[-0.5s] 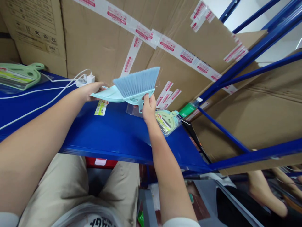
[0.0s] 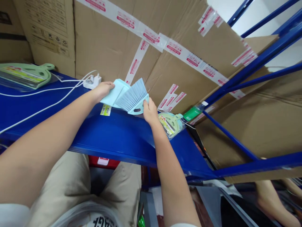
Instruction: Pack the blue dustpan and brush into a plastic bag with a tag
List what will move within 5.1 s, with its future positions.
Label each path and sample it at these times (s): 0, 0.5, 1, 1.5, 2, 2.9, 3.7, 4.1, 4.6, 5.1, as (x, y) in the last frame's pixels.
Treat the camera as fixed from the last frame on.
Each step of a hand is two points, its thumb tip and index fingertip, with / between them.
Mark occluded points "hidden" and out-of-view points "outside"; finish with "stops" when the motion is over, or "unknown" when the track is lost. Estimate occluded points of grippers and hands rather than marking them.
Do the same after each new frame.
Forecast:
light blue dustpan: (116, 93) (118, 108) (123, 110) (125, 107) (124, 98) (124, 95) (125, 101) (128, 99) (131, 99) (128, 93)
light blue hand brush: (134, 100) (132, 102) (130, 105) (128, 109) (125, 100) (125, 97) (126, 103) (128, 101) (131, 101) (128, 94)
clear plastic bag: (137, 112) (137, 112) (137, 112) (137, 112) (137, 112) (137, 112) (147, 113) (147, 110) (145, 109) (142, 99)
left hand: (114, 88)/(117, 89) (122, 93)/(122, 95) (126, 95)/(127, 97) (128, 101)/(129, 100) (123, 95)/(123, 92) (122, 95)/(122, 91) (122, 101)/(120, 96) (123, 96)/(124, 94) (125, 94)/(126, 94) (119, 89)/(119, 88)
right hand: (142, 99)/(140, 102) (139, 102)/(138, 110) (136, 104)/(136, 109) (135, 107)/(135, 108) (134, 103)/(141, 110) (143, 99)/(143, 104) (154, 109)/(156, 106) (158, 101)/(157, 102) (155, 96)/(151, 99) (150, 101)/(153, 102)

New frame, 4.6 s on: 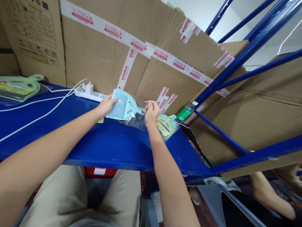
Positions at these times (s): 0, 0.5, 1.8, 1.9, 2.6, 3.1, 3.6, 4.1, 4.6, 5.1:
light blue dustpan: (123, 106) (120, 100) (127, 105) (127, 104) (128, 104) (130, 104) (130, 104) (126, 106) stops
light blue hand brush: (124, 107) (121, 100) (128, 105) (128, 104) (129, 104) (132, 104) (132, 105) (128, 106) stops
clear plastic bag: (136, 115) (133, 105) (135, 108) (135, 107) (135, 107) (135, 107) (135, 108) (131, 109) stops
yellow paper tag: (100, 120) (100, 120) (100, 120) (100, 120) (100, 120) (100, 120) (97, 117) (106, 99) (110, 107) (114, 108)
left hand: (118, 100)/(119, 100) (112, 96)/(112, 95) (112, 103)/(117, 99) (112, 105)/(118, 99) (120, 103)/(116, 105) (106, 113)/(100, 104) (106, 114)/(105, 103) (111, 93)/(110, 91) (115, 101)/(109, 97) (118, 104)/(116, 96)
right hand: (147, 100)/(144, 104) (143, 105)/(146, 106) (143, 102)/(144, 108) (143, 102)/(144, 107) (145, 104)/(147, 107) (147, 105)/(150, 108) (145, 105)/(149, 109) (144, 105)/(146, 108) stops

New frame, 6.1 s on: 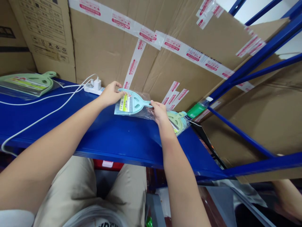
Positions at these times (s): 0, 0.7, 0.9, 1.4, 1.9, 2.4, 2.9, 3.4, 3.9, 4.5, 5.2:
light blue dustpan: (132, 103) (132, 102) (132, 102) (132, 102) (132, 103) (133, 102) (133, 103) (133, 104) (134, 99) (135, 98) (138, 97)
light blue hand brush: (134, 103) (134, 103) (134, 103) (134, 103) (134, 104) (134, 103) (135, 104) (134, 105) (136, 101) (137, 99) (140, 99)
clear plastic bag: (136, 106) (137, 105) (136, 105) (137, 106) (136, 107) (137, 105) (137, 106) (136, 106) (138, 103) (137, 102) (136, 98)
yellow paper tag: (125, 103) (126, 104) (125, 104) (127, 102) (128, 103) (129, 103) (129, 104) (128, 104) (131, 100) (133, 99) (135, 98)
left hand: (124, 96)/(123, 89) (126, 97)/(126, 91) (124, 96)/(126, 89) (125, 96)/(125, 88) (127, 96)/(124, 92) (122, 97)/(124, 90) (123, 99)/(127, 92) (123, 99)/(126, 93) (122, 93)/(126, 96) (124, 92)/(126, 93) (117, 84)/(115, 89)
right hand: (147, 100)/(149, 104) (148, 99)/(150, 103) (146, 98)/(149, 103) (147, 99)/(149, 104) (147, 100)/(149, 104) (147, 100)/(150, 103) (149, 100)/(150, 103) (147, 99)/(150, 103) (151, 100)/(152, 102) (152, 99)/(154, 102) (156, 101)/(157, 102)

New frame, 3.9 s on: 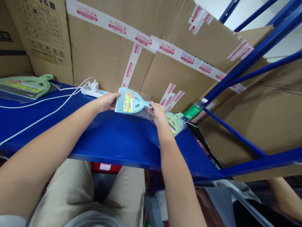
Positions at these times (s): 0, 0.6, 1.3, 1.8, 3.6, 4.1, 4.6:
light blue dustpan: (131, 102) (132, 100) (135, 99) (133, 102) hidden hidden (15, 83)
clear plastic bag: (134, 105) (134, 104) (133, 101) (133, 104) hidden hidden (11, 88)
yellow paper tag: (128, 102) (130, 101) (133, 100) (131, 103) hidden hidden (19, 82)
left hand: (119, 95)/(123, 98) (121, 94)/(123, 96) (114, 87)/(113, 92) (125, 95)/(122, 99) unknown
right hand: (147, 102)/(149, 104) (149, 101)/(151, 104) (152, 102)/(153, 104) (149, 101)/(152, 104) (147, 106)/(147, 105) (147, 108)/(146, 107) (162, 107)/(161, 105)

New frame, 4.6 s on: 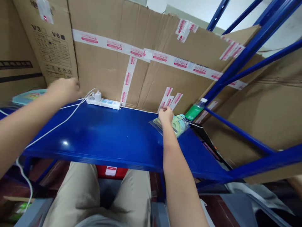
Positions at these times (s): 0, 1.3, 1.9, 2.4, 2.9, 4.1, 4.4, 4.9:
light green dustpan: (176, 125) (150, 114) (135, 111) (131, 110) (123, 106) (137, 111) (136, 112) (131, 112)
green brush with grey bristles: hidden (154, 115) (140, 112) (136, 111) (128, 106) (140, 112) (139, 113) (135, 114)
clear plastic bag: (173, 127) (143, 115) (133, 113) (131, 113) (156, 110) (151, 123) stops
yellow paper tag: hidden (146, 115) (129, 112) (124, 111) (115, 107) (103, 108) (99, 121) (99, 121)
left hand: (79, 92)/(74, 89) (129, 106)/(129, 110) (129, 108)/(128, 112) (129, 105)/(128, 110) (121, 103)/(121, 103) (112, 103)/(112, 105) (114, 107)/(108, 106) (129, 109)/(131, 109)
right hand: (160, 110)/(160, 108) (162, 112)/(165, 108) (149, 111)/(151, 109) (144, 116)/(147, 111) (168, 120)/(167, 117) (144, 111)/(151, 113) (145, 111)/(150, 113) (137, 117)/(139, 117)

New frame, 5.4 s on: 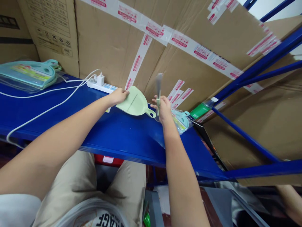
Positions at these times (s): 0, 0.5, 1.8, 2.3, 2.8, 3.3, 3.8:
light green dustpan: (134, 102) (128, 102) (129, 102) (129, 102) (129, 101) (135, 96) (132, 84)
green brush with grey bristles: (159, 96) (153, 108) (148, 119) (148, 119) (147, 119) (148, 118) (149, 110)
left hand: (129, 95)/(129, 97) (122, 99)/(122, 96) (102, 82)/(97, 84) (111, 87)/(109, 87) (123, 101)/(121, 96) (123, 97)/(124, 94) (119, 92)/(120, 88)
right hand: (154, 100)/(157, 102) (156, 114)/(157, 114) (160, 112)/(158, 113) (159, 114)/(156, 113) (152, 123)/(152, 122) (154, 123)/(155, 122) (157, 113)/(156, 111)

